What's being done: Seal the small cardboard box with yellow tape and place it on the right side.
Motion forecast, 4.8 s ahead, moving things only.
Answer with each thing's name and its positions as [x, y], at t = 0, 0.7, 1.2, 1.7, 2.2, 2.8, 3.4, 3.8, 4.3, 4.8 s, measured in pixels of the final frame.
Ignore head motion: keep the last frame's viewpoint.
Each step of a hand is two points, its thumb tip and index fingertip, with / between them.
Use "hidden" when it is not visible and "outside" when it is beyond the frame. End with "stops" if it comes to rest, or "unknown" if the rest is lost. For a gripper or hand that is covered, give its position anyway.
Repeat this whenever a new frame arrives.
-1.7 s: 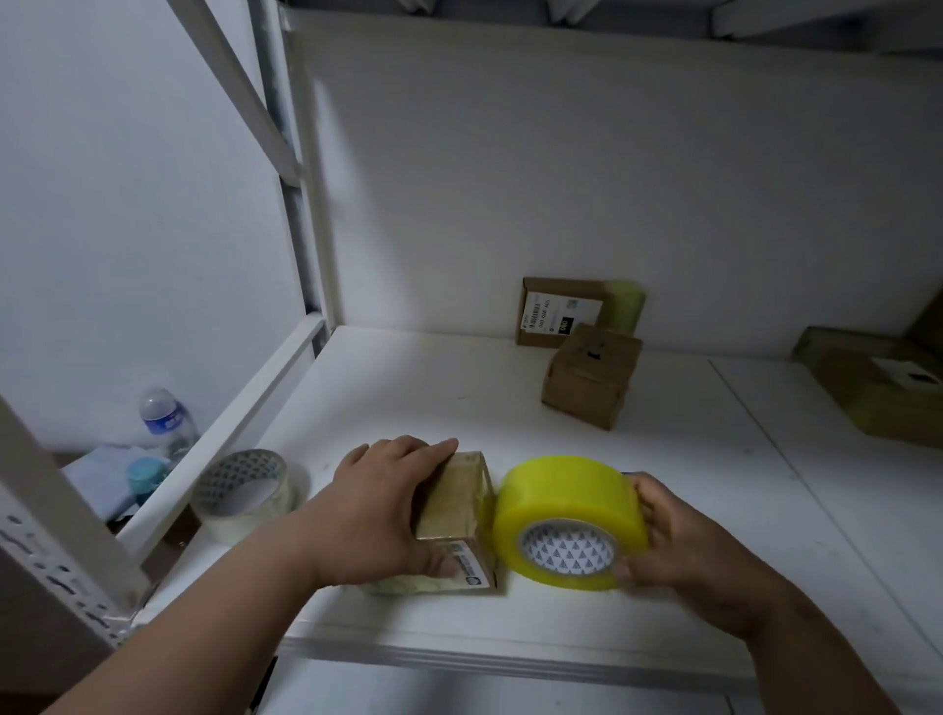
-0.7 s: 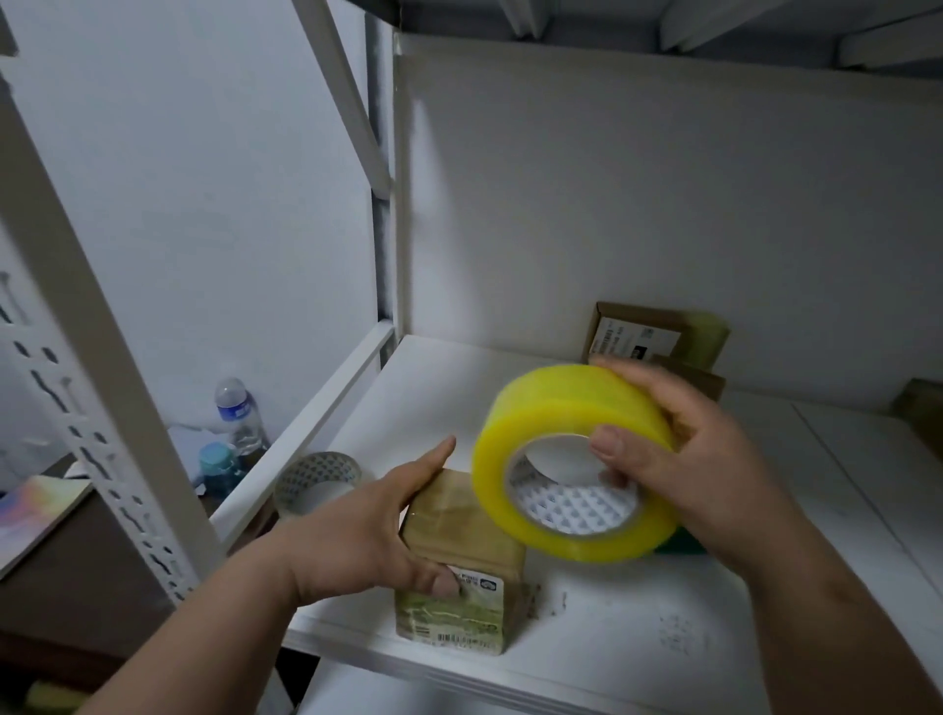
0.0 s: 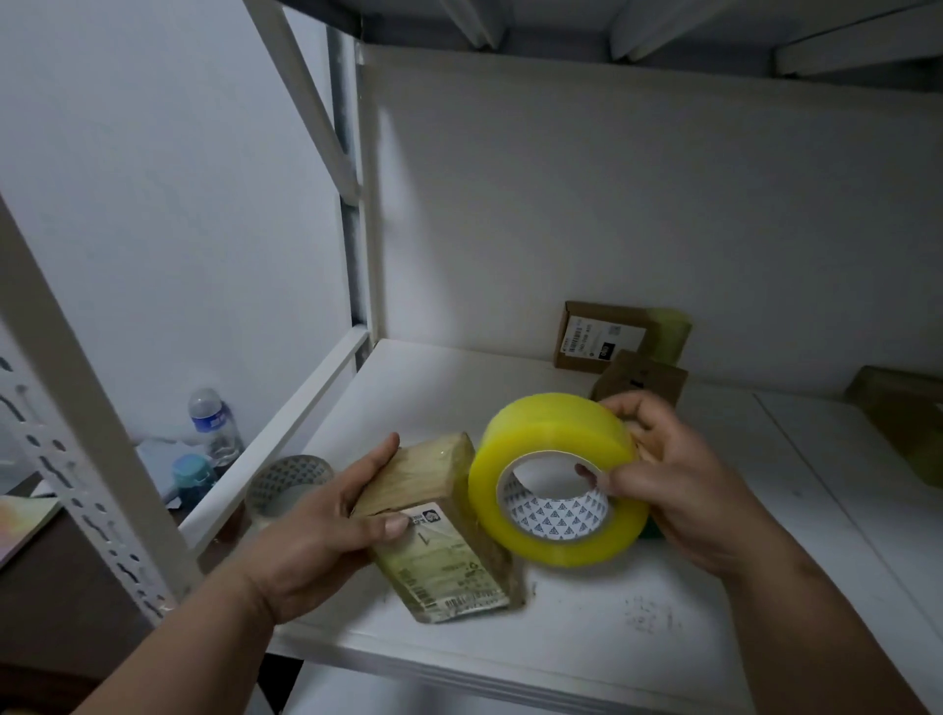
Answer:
small taped cardboard box with label: [438, 531] [465, 536] [469, 556] [471, 534] [481, 535] [477, 527] [479, 493] [474, 450] [491, 431] [477, 427]
yellow tape roll: [558, 481] [473, 421] [487, 439] [627, 539] [663, 547] [663, 547] [591, 550] [557, 514] [497, 497] [472, 517]
left hand: [411, 552]/[413, 444] [468, 540]/[443, 437] [464, 563]/[449, 457] [456, 558]/[438, 438] [458, 555]/[460, 479] [479, 527]/[465, 473] [495, 560]/[491, 490] [467, 475]/[479, 419] [464, 446]/[476, 392] [449, 463]/[454, 391]
right hand: [597, 489]/[586, 413] [506, 451]/[544, 366] [508, 450]/[526, 370] [638, 557]/[610, 459] [523, 563]/[525, 423] [491, 557]/[517, 455] [567, 555]/[574, 452] [517, 526]/[544, 468] [467, 512]/[506, 449] [456, 511]/[488, 475]

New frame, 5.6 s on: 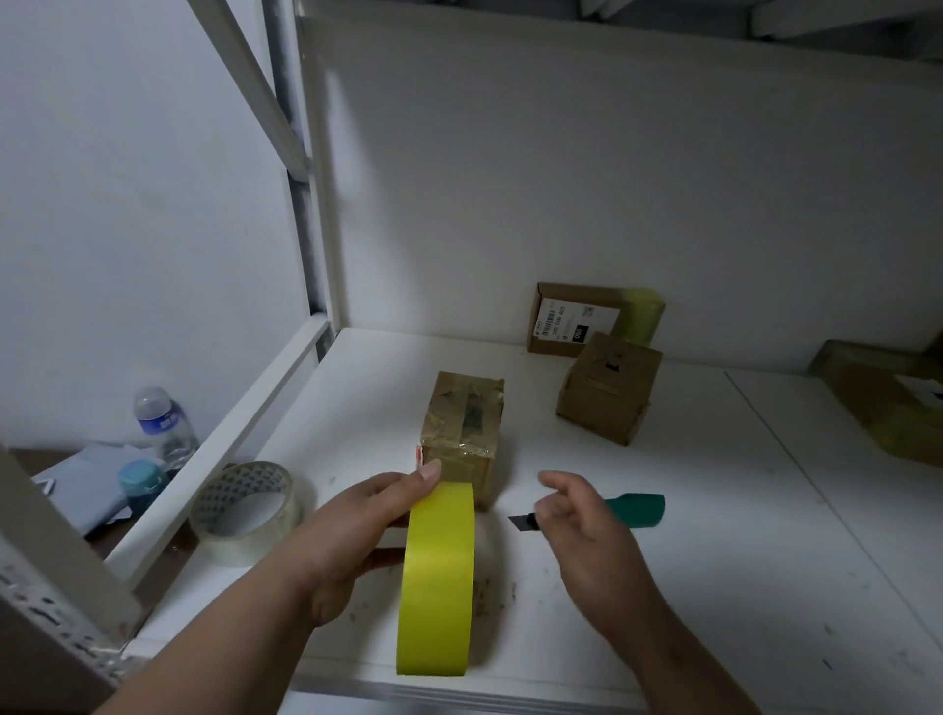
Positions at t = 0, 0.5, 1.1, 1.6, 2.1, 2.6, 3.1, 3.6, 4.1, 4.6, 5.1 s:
yellow tape roll: [438, 578] [427, 583] [417, 588] [419, 588] [416, 588] [416, 595] [415, 599] [420, 598] [398, 614] [371, 619] [310, 703]
green utility knife: [616, 512] [587, 494] [491, 470] [487, 477] [569, 523] [563, 525] [611, 547] stops
left hand: [437, 464]/[452, 488] [453, 466]/[451, 488] [435, 464]/[432, 488] [440, 466]/[438, 486] [443, 476]/[437, 484] [450, 488]/[443, 488] [451, 497]/[451, 490] [453, 473]/[469, 493] [436, 495]/[430, 497] [402, 476]/[403, 487] [355, 572]/[352, 582]
right hand: [536, 505]/[528, 478] [609, 509]/[596, 479] [517, 454]/[486, 451] [521, 470]/[484, 465] [596, 513]/[562, 514] [565, 523]/[547, 495] [461, 486]/[454, 494] [473, 492]/[476, 499] [461, 475]/[458, 492] [440, 463]/[438, 481] [383, 552]/[387, 568]

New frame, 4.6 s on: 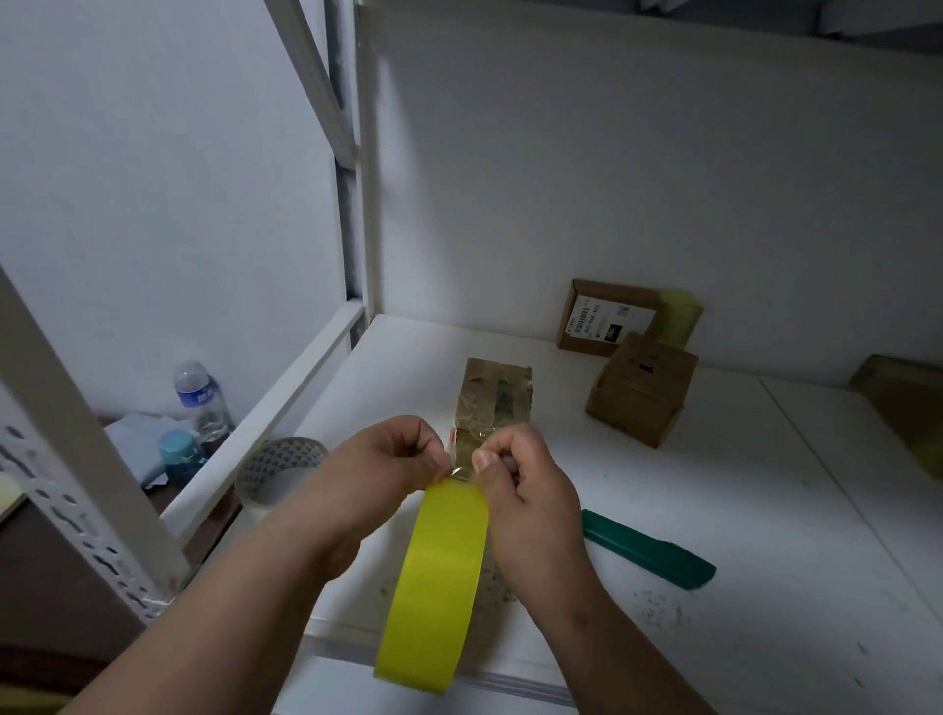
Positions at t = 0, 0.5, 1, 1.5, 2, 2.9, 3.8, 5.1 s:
yellow tape roll: [433, 585] [379, 663] outside outside outside [352, 581] [396, 514] [379, 417]
left hand: [441, 460]/[443, 470] [390, 549]/[388, 557] [349, 603]/[348, 613] [364, 608]/[335, 638] [347, 607]/[342, 623] [346, 504]/[346, 530] [417, 461]/[400, 411] [469, 405]/[507, 378]
right hand: [479, 449]/[477, 467] [417, 532]/[421, 547] [389, 578]/[391, 590] [389, 595]/[393, 613] [376, 614]/[381, 623] [391, 513]/[445, 445] [437, 440]/[429, 451] [510, 476]/[504, 419]

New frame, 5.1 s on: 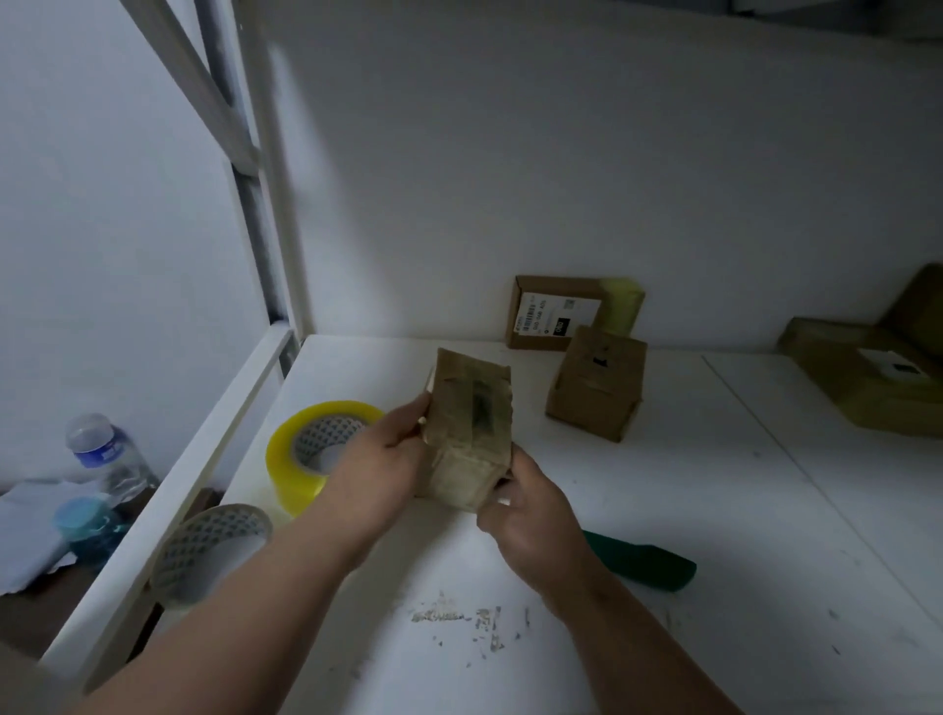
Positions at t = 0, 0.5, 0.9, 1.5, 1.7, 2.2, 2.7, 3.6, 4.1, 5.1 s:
small taped cardboard box with label: [467, 431] [720, 426] outside outside [940, 362] outside [906, 346] stops
brown cardboard box with holes: [597, 382] [597, 382] [597, 382] [597, 382] [597, 382] [597, 382] [597, 382] [537, 412] [455, 548] [448, 590]
left hand: [428, 442]/[468, 408] [751, 407]/[736, 399] outside outside outside [931, 362]/[877, 340] [601, 375]/[551, 350] [506, 388]/[504, 401] [361, 494]/[363, 527] [251, 491]/[270, 474]
right hand: [483, 509]/[468, 447] [765, 521]/[779, 434] outside outside outside outside [677, 418]/[665, 393] [596, 384]/[578, 378] [531, 505]/[498, 498] [409, 440]/[373, 422]

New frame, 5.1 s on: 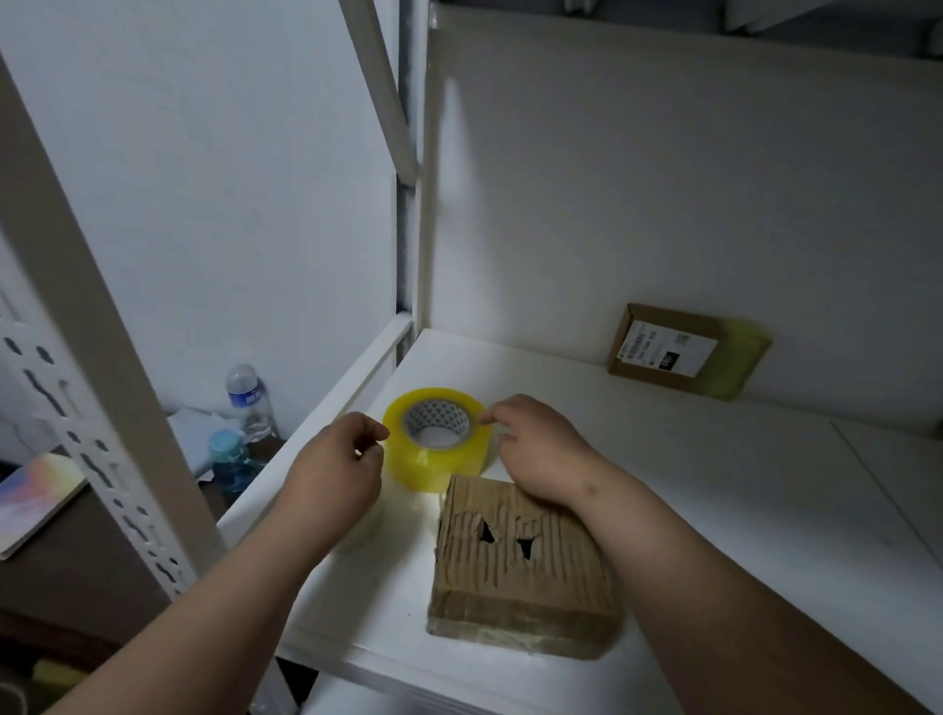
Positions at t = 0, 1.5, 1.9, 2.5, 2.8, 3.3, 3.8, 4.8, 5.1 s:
yellow tape roll: [436, 438] [536, 420] [596, 474] [646, 520] [645, 485] [600, 438] [634, 470] [651, 500] [743, 516]
left hand: [371, 443]/[388, 433] [492, 414]/[487, 409] [558, 448]/[538, 430] [558, 422]/[557, 443] [537, 365]/[542, 398] [513, 359]/[529, 391] [401, 440]/[405, 461] [430, 509]/[431, 481] [382, 481]/[378, 474]
right hand: [505, 432]/[474, 410] [521, 455]/[527, 432] [574, 499]/[574, 467] [651, 540]/[622, 499] [671, 485]/[646, 460] [630, 437]/[593, 435] [706, 508]/[671, 404] [764, 593]/[681, 419] [788, 555]/[740, 427]

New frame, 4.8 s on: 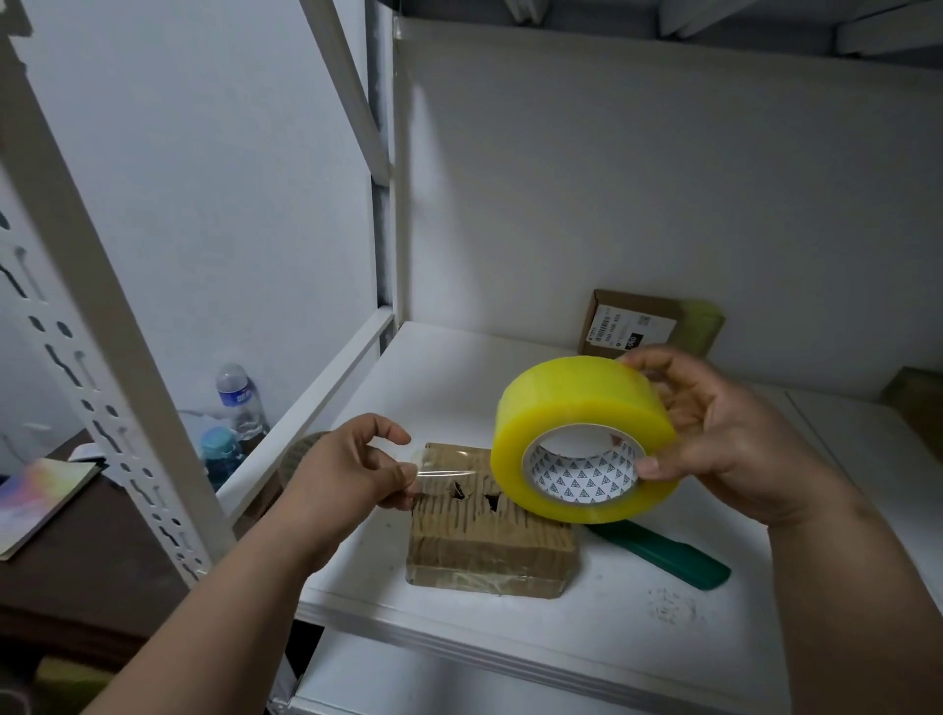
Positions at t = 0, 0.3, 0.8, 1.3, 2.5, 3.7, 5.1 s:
yellow tape roll: [585, 439] [660, 449] [689, 493] [677, 512] [698, 596] [670, 555] [686, 527]
brown cardboard box with holes: [491, 525] [491, 525] [491, 525] [491, 525] [491, 525] [501, 518] [491, 504]
left hand: [406, 471]/[406, 446] [363, 449]/[358, 442] [390, 467]/[382, 469] [400, 484]/[395, 491] [525, 546]/[498, 473] [481, 561]/[516, 485] [473, 542]/[483, 443]
right hand: [659, 494]/[609, 371] [702, 481]/[660, 377] [717, 492]/[665, 422] [695, 509]/[647, 447] [507, 552]/[515, 435] [629, 552]/[638, 492] [555, 537]/[534, 430]

